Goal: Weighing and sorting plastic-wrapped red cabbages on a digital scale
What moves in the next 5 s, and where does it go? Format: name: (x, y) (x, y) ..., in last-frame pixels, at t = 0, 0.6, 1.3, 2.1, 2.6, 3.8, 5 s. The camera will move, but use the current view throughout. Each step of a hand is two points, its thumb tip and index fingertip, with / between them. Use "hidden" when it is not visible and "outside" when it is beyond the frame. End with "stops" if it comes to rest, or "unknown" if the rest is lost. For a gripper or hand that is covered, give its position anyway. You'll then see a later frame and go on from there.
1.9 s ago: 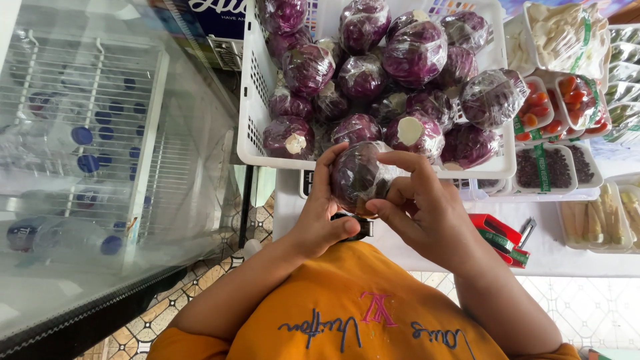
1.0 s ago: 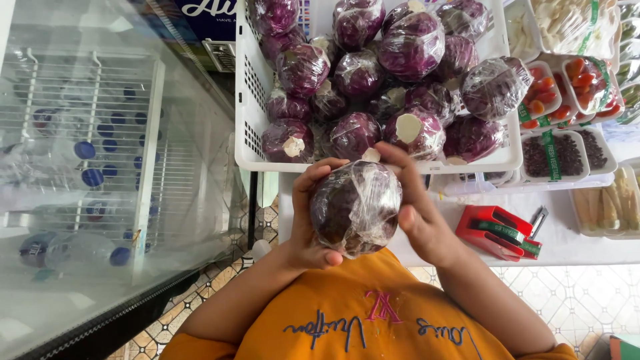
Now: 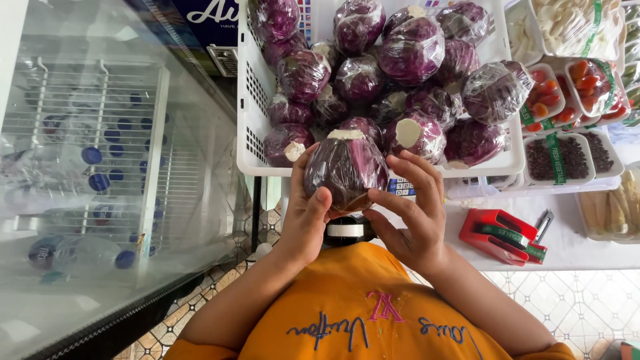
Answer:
plastic-wrapped red cabbage: (346, 170) (342, 174) (348, 181) (344, 186) (345, 199) (350, 199) (356, 204)
left hand: (324, 188)/(316, 146) (335, 205)/(309, 151) (341, 197)/(326, 164) (323, 189)/(342, 184) (329, 202)/(334, 180) (341, 206)/(339, 185) (358, 221)/(342, 185)
right hand: (366, 208)/(372, 189) (380, 196)/(381, 186) (389, 190)/(389, 189) (371, 231)/(377, 226) (364, 233)/(377, 231) (374, 245)/(374, 244) (379, 222)/(371, 165)

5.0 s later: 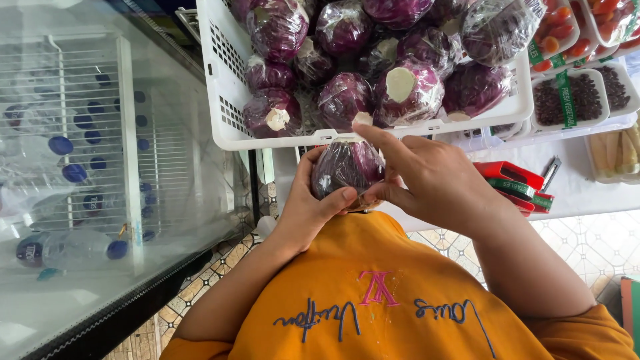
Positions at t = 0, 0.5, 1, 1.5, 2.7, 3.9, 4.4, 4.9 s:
plastic-wrapped red cabbage: (348, 172) (343, 168) (310, 130) (276, 60) (257, 62) stops
plastic-wrapped red cabbage: (408, 93) (408, 93) (408, 93) (408, 93) (408, 89) (488, 99) (480, 112) (375, 113)
left hand: (351, 190)/(332, 152) (336, 179)/(328, 152) (317, 168)/(289, 97) (289, 91)/(259, 28) (269, 80)/(238, 35) (269, 76)/(236, 35) (306, 116)/(277, 67) (355, 130)/(360, 77)
right hand: (375, 189)/(360, 127) (367, 168)/(363, 125) (373, 191)/(389, 112) (402, 174)/(424, 111) (380, 115)/(430, 56) (474, 94)/(433, 93) (478, 105)/(425, 111) (430, 132)/(355, 183)

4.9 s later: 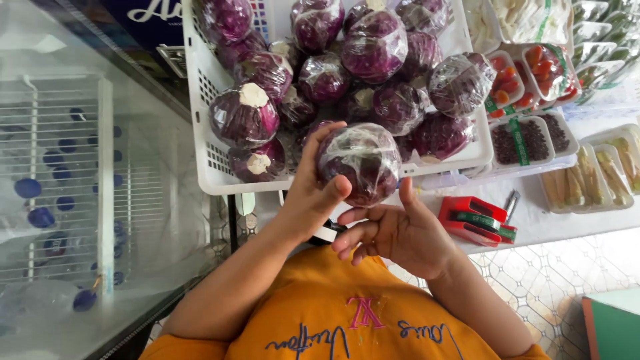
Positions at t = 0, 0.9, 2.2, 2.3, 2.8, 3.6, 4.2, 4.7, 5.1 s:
plastic-wrapped red cabbage: (359, 164) (349, 173) (367, 198) (366, 201) (364, 215) (328, 196) (314, 195) (299, 198) (303, 198)
left hand: (343, 183)/(344, 130) (302, 150)/(340, 153) (377, 251)/(355, 154) (374, 261)/(362, 156) (361, 271)/(361, 172) (347, 246)/(317, 159) (332, 237)/(301, 160) (320, 242)/(284, 168) (315, 238)/(283, 165)
right hand: (408, 178)/(341, 225) (391, 196)/(341, 241) (365, 244)/(397, 157) (358, 255)/(407, 157) (360, 254)/(418, 177) (358, 223)/(367, 214) (338, 237)/(344, 238) (356, 227)/(360, 229) (357, 226)/(360, 226)

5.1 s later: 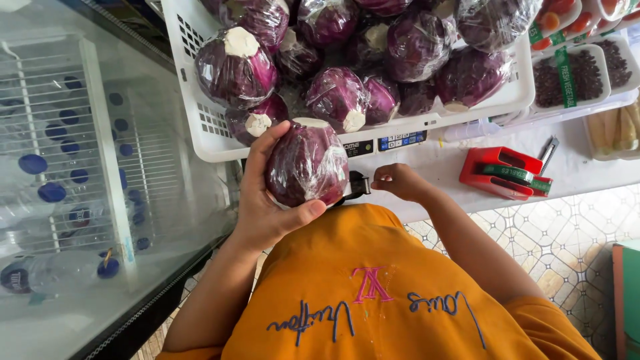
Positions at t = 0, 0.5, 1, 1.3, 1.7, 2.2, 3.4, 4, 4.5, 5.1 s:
plastic-wrapped red cabbage: (307, 163) (323, 177) (343, 186) (341, 189) (343, 191) (344, 196) outside outside outside outside
plastic-wrapped red cabbage: (336, 99) (336, 99) (336, 99) (336, 99) (336, 99) (336, 99) (336, 99) (326, 92) (339, 86) (335, 143)
black tape dispenser: (353, 187) hidden hidden hidden hidden hidden hidden (327, 182) stops
left hand: (323, 208)/(282, 126) (328, 221)/(302, 135) (354, 227)/(336, 148) (353, 230)/(338, 152) (351, 236)/(341, 157) (347, 232)/(340, 156) outside outside (315, 149)/(298, 71) (309, 137)/(333, 97)
right hand: (374, 185)/(377, 185) (395, 183)/(394, 182) (407, 210)/(397, 151) (372, 207)/(351, 147) (356, 211)/(363, 113) (366, 190)/(353, 130) (390, 131)/(383, 127) (317, 119)/(329, 61) (318, 136)/(350, 31) (399, 149)/(396, 113)

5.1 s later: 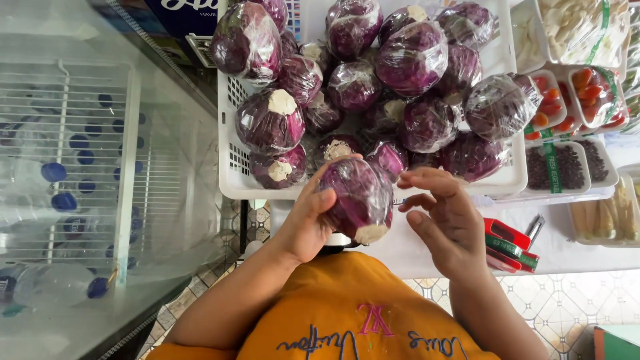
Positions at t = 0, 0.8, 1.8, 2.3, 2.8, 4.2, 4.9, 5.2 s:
plastic-wrapped red cabbage: (355, 199) (336, 186) (336, 185) (359, 218) (369, 237) (301, 226) (236, 180) (234, 182)
plastic-wrapped red cabbage: (337, 151) (337, 151) (337, 151) (337, 151) (337, 151) (337, 151) (321, 151) (325, 139)
black tape dispenser: (338, 243) hidden (360, 236) hidden hidden (332, 240) stops
left hand: (334, 191)/(356, 157) (292, 162)/(362, 182) (294, 172)/(361, 177) (345, 256)/(356, 175) (368, 277)/(368, 196) (268, 281)/(325, 180) (176, 192)/(263, 143) (178, 201)/(256, 149)
right hand: (411, 213)/(411, 181) (355, 241)/(362, 238) (372, 234)/(369, 237) (404, 233)/(409, 238) (418, 249)/(411, 192) (367, 184)/(365, 149) (323, 176)/(319, 136) (326, 166)/(321, 119)

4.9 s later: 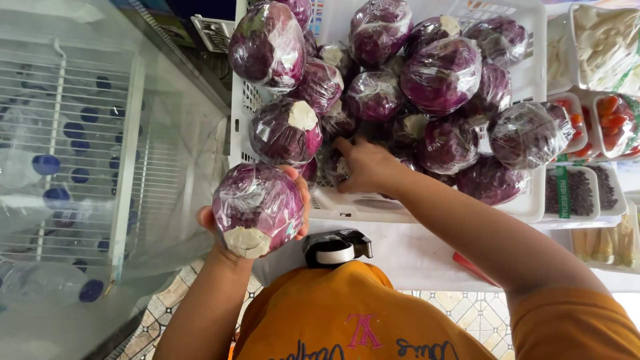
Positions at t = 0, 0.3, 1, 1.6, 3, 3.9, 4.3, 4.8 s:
plastic-wrapped red cabbage: (258, 209) (256, 210) (400, 177) (360, 172) (340, 173) stops
plastic-wrapped red cabbage: (338, 165) (347, 157) (550, 236) (548, 268) (324, 264) (301, 282) (314, 286) (322, 305)
black tape dispenser: (337, 249) (337, 249) (337, 249) (337, 249) (365, 249) (364, 279) stops
left hand: (193, 219)/(286, 166) (196, 230)/(279, 171) (392, 208)/(410, 139) (376, 192)/(364, 149) (286, 244)/(364, 243) (271, 270)/(338, 248) (275, 258)/(347, 252) (277, 292)/(342, 265)
right hand: (338, 191)/(336, 147) (345, 185)/(343, 134) (618, 255)/(529, 196) (498, 294)/(588, 247) (360, 247)/(362, 249) (372, 258)/(374, 262) (368, 254)/(371, 253) (402, 253)/(408, 252)

